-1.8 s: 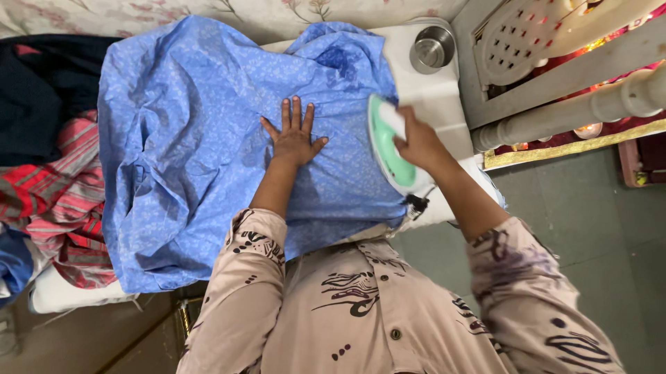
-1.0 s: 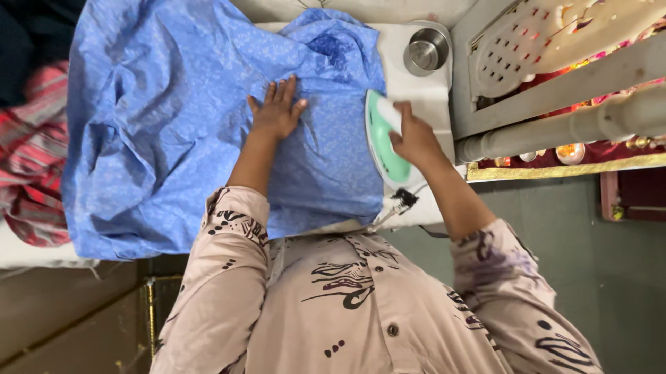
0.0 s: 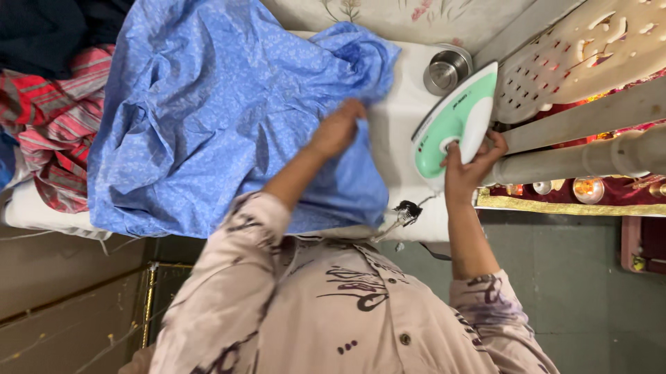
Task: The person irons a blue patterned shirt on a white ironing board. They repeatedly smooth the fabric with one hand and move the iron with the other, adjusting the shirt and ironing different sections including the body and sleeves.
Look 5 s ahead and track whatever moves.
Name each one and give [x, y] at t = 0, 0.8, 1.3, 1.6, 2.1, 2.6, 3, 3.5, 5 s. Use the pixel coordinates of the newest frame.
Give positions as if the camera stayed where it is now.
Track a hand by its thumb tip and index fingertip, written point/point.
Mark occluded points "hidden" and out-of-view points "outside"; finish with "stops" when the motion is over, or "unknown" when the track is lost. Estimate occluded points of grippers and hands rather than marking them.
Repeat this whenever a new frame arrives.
blue patterned shirt: [234, 123] [191, 107] [195, 112] [201, 110] [180, 99] [180, 87] [78, 57] [129, 120] [157, 158]
green and white iron: [455, 125] [411, 123] [400, 126] [428, 105] stops
left hand: [347, 122]/[360, 110] [80, 70]/[42, 56] [172, 72]/[145, 64] [136, 72]/[92, 56] [97, 83]/[72, 66] [220, 122]/[198, 89] outside [235, 153]/[202, 120] [224, 133]/[207, 120]
right hand: [452, 144]/[487, 130] [393, 139]/[419, 134] [396, 140]/[433, 138] [339, 143]/[345, 133] [305, 84]/[304, 76] outside outside [381, 17]/outside [402, 166]/[429, 158]

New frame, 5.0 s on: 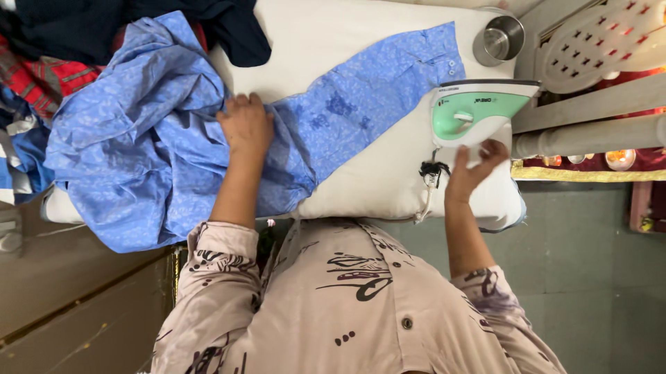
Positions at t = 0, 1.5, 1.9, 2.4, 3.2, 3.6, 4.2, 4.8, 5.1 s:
blue patterned shirt: [203, 140] [199, 139] [207, 136] [206, 135] [199, 130] [194, 124] [200, 127] [208, 131] [207, 133]
green and white iron: [479, 112] [434, 83] [416, 106] [397, 105] [398, 97] [385, 81] [346, 88] [321, 114] [331, 143]
left hand: [273, 112]/[255, 99] [272, 107]/[255, 100] [277, 114]/[260, 118] [277, 110]/[269, 102] [263, 87]/[241, 82] [245, 87]/[230, 86] [244, 88]/[233, 85] [242, 91]/[236, 84] [233, 95]/[232, 84]
right hand: [463, 145]/[495, 137] [436, 71]/[446, 39] [419, 97]/[421, 67] [398, 98]/[395, 68] [397, 97]/[393, 61] [384, 75]/[380, 39] [344, 87]/[334, 52] [319, 112]/[302, 80] [337, 145]/[315, 118]

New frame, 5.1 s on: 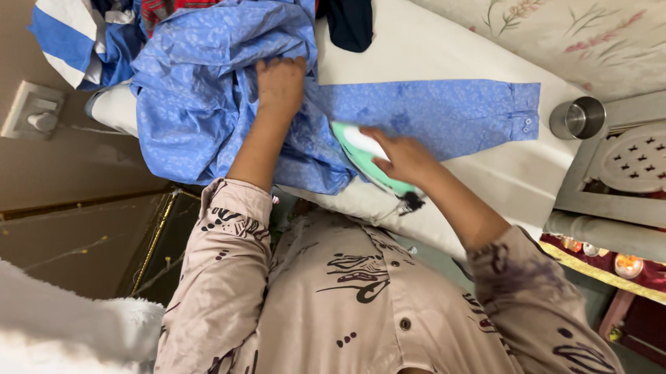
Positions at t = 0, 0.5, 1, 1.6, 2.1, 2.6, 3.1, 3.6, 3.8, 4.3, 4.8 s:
green and white iron: [373, 158] [449, 132] [484, 120] [504, 132] [474, 149] [436, 149] [395, 137] [343, 132] [358, 156] [448, 137] [471, 114]
left hand: [295, 76]/[298, 66] [388, 128]/[388, 96] [392, 136]/[388, 99] [393, 138]/[389, 100] [394, 141]/[391, 100] [363, 156]/[356, 104] [343, 109]/[340, 77] [309, 88]/[309, 57] [312, 81]/[317, 58] [384, 133]/[384, 97] [384, 135]/[385, 99]
right hand: [376, 162]/[366, 129] [452, 126]/[468, 94] [493, 112]/[519, 86] [514, 125]/[539, 102] [480, 144]/[495, 112] [441, 146]/[441, 111] [399, 137]/[395, 101] [337, 123]/[331, 87] [361, 157]/[358, 122] [455, 131]/[476, 104] [481, 104]/[507, 78]

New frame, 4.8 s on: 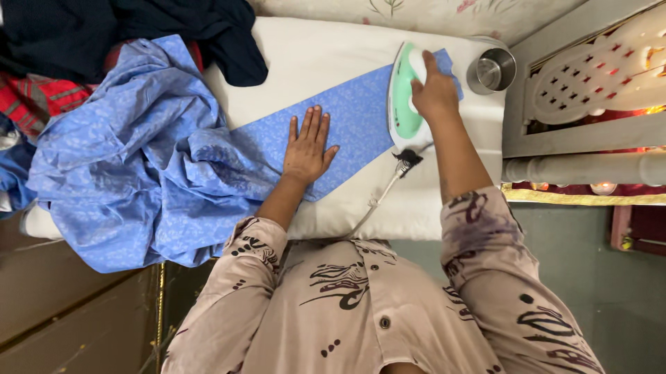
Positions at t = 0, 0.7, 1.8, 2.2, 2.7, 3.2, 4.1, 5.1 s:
blue patterned shirt: [187, 156] [187, 156] [187, 156] [187, 156] [187, 156] [187, 156] [166, 163] [193, 164]
green and white iron: [410, 98] [420, 105] [380, 127] [306, 122] [325, 152] [411, 158] [449, 161] [355, 129]
right hand: [415, 86]/[430, 54] [435, 94]/[443, 62] [383, 127]/[376, 88] [304, 120]/[289, 81] [330, 152]/[318, 116] [417, 157]/[428, 120] [460, 158]/[486, 131] [358, 130]/[361, 93]

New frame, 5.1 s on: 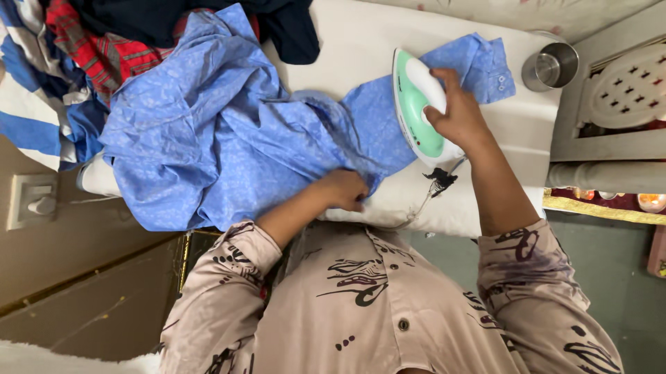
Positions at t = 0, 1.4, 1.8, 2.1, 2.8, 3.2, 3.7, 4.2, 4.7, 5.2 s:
blue patterned shirt: [250, 135] [221, 134] [226, 130] [235, 133] [228, 126] [232, 126] [232, 129] [231, 137] stops
green and white iron: [423, 109] [364, 125] [358, 121] [357, 118] [328, 130] [317, 131] [351, 160] [349, 171] [424, 159] [441, 154]
left hand: [358, 198]/[363, 191] [284, 95]/[274, 82] [304, 118]/[297, 97] [316, 156]/[318, 149] [298, 122]/[299, 113] [283, 116]/[288, 102] [285, 110]/[290, 96] [295, 109]/[303, 96] [337, 102]/[327, 89] [356, 65]/[353, 56]
right hand: [425, 111]/[435, 73] [388, 126]/[380, 93] [383, 122]/[376, 88] [385, 118]/[377, 85] [361, 133]/[347, 105] [351, 132]/[337, 102] [389, 164]/[372, 140] [378, 171]/[360, 148] [439, 164]/[444, 132] [449, 164]/[461, 131]

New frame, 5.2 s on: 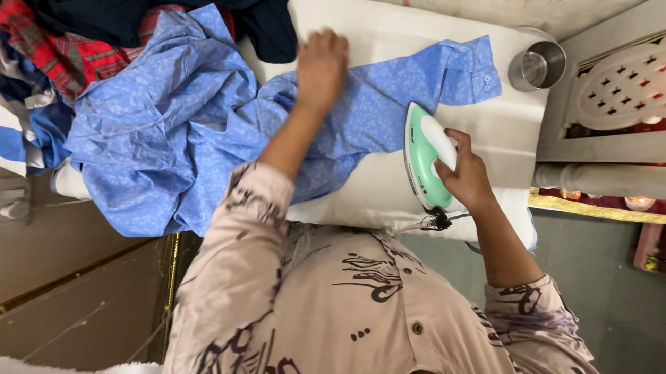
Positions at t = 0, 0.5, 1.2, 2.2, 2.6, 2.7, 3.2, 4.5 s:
blue patterned shirt: [219, 135] [227, 136] [233, 132] [200, 42] [232, 28] [223, 34] [227, 119] [245, 125]
green and white iron: [429, 156] [454, 140] [470, 144] stops
left hand: [345, 63]/[342, 54] [344, 184]/[344, 183] [347, 165]/[354, 150] [41, 31]/outside outside outside [323, 181]/[326, 176] [300, 99]/[299, 85]
right hand: [438, 164]/[451, 131] [462, 139]/[484, 108] [416, 155]/[417, 125] [490, 11]/outside outside outside [442, 83]/[435, 75] [367, 101]/[349, 74]

